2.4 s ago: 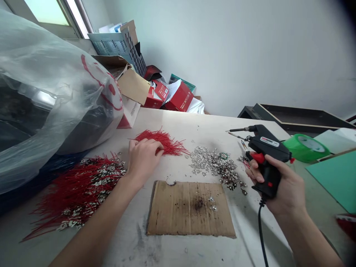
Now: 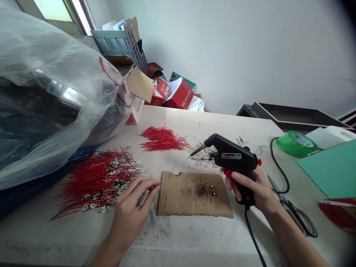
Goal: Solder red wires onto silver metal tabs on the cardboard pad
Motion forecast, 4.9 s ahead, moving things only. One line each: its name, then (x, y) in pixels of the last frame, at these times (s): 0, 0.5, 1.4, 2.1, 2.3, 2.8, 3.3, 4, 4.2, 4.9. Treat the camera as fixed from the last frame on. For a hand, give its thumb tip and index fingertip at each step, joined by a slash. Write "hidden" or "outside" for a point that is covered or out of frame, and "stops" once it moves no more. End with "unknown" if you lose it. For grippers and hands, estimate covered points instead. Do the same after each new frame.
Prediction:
black soldering gun with red trigger: (234, 161) (225, 171) (224, 174) (282, 205) (279, 212) (271, 214) (266, 216) (262, 215) stops
short red wire: (159, 183) (163, 186) (165, 187) (206, 186) stops
left hand: (154, 186)/(160, 186) (159, 190)/(165, 189) (160, 190)/(166, 189) (204, 190)/(201, 191) (203, 186)/(201, 188) stops
right hand: (231, 172)/(225, 175) (223, 183)/(230, 195) (222, 185)/(230, 197) (278, 214)/(263, 214) (273, 221)/(260, 221) (263, 223)/(256, 234) (256, 224)/(249, 231) (253, 224)/(255, 249) (253, 223)/(254, 245) (252, 221)/(251, 244)

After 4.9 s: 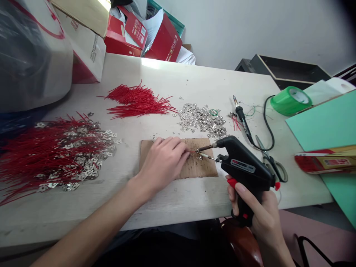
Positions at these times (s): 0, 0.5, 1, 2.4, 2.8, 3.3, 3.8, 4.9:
right hand: (235, 180)/(230, 197) (235, 181)/(233, 200) (236, 179)/(230, 185) (236, 179)/(228, 181) (237, 180)/(229, 181) (236, 180)/(230, 189) (236, 180)/(229, 182) (236, 181)/(230, 187)

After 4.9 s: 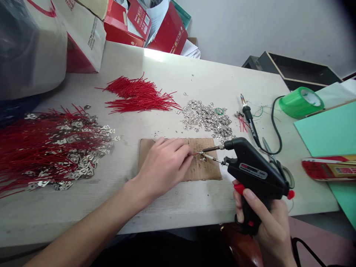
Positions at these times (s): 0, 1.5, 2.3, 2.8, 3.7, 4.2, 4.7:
right hand: (243, 187)/(235, 192) (243, 188)/(241, 206) (244, 188)/(235, 188) (243, 188)/(236, 187) (243, 189)/(235, 187) stops

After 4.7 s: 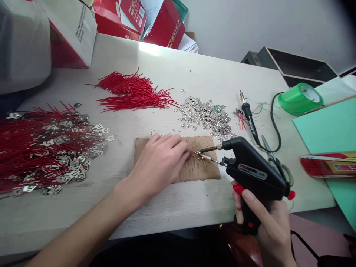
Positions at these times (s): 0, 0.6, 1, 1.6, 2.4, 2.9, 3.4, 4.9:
black soldering gun with red trigger: (253, 177) (253, 177) (256, 178) (256, 176) (255, 177) (265, 178) (275, 180) (287, 179)
short red wire: (191, 152) (191, 152) (191, 152) (191, 152) (189, 152) (93, 141) hidden hidden
left hand: (187, 151)/(185, 154) (186, 150)/(186, 152) (187, 150)/(186, 152) (186, 151)/(186, 153) (177, 150)/(186, 145) (77, 143)/(89, 130) (72, 158)/(82, 151) (183, 124)/(187, 122)
right hand: (243, 187)/(233, 185) (243, 187)/(233, 187) (244, 187)/(234, 185) (245, 186)/(236, 186) (245, 187)/(238, 198) unknown

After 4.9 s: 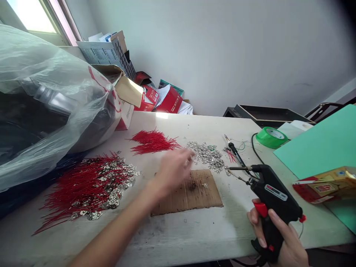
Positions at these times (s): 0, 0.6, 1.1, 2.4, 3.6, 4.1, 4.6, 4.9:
left hand: (188, 160)/(191, 158) (156, 148)/(157, 146) (153, 145)/(152, 148) (200, 184)/(202, 185) (197, 180)/(201, 181) (198, 178)/(209, 181) (198, 181)/(207, 186) (196, 178)/(203, 183)
right hand: (267, 209)/(255, 204) (265, 209)/(254, 204) (266, 209)/(254, 207) (266, 212)/(254, 213) (267, 213)/(251, 207) stops

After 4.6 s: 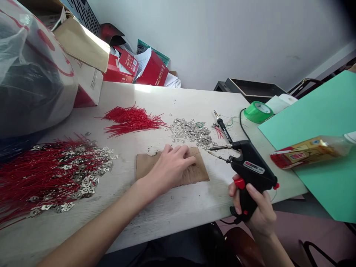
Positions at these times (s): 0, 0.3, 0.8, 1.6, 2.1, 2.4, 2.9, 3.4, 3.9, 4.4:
short red wire: hidden hidden hidden (185, 159) (181, 164) (172, 158) (156, 158) (180, 158) (175, 156) (180, 161)
left hand: (184, 161)/(193, 164) (182, 158)/(190, 162) (181, 157)/(190, 161) (185, 158)/(186, 157) (176, 163)/(179, 168) (167, 158)/(170, 163) (152, 159)/(153, 165) (177, 157)/(184, 159) (173, 156)/(171, 159) (177, 161)/(175, 165)
right hand: (248, 183)/(234, 180) (248, 183)/(234, 180) (248, 183)/(234, 179) (246, 183)/(232, 179) (247, 184)/(234, 182) (248, 185)/(237, 188) (246, 185)/(233, 181) stops

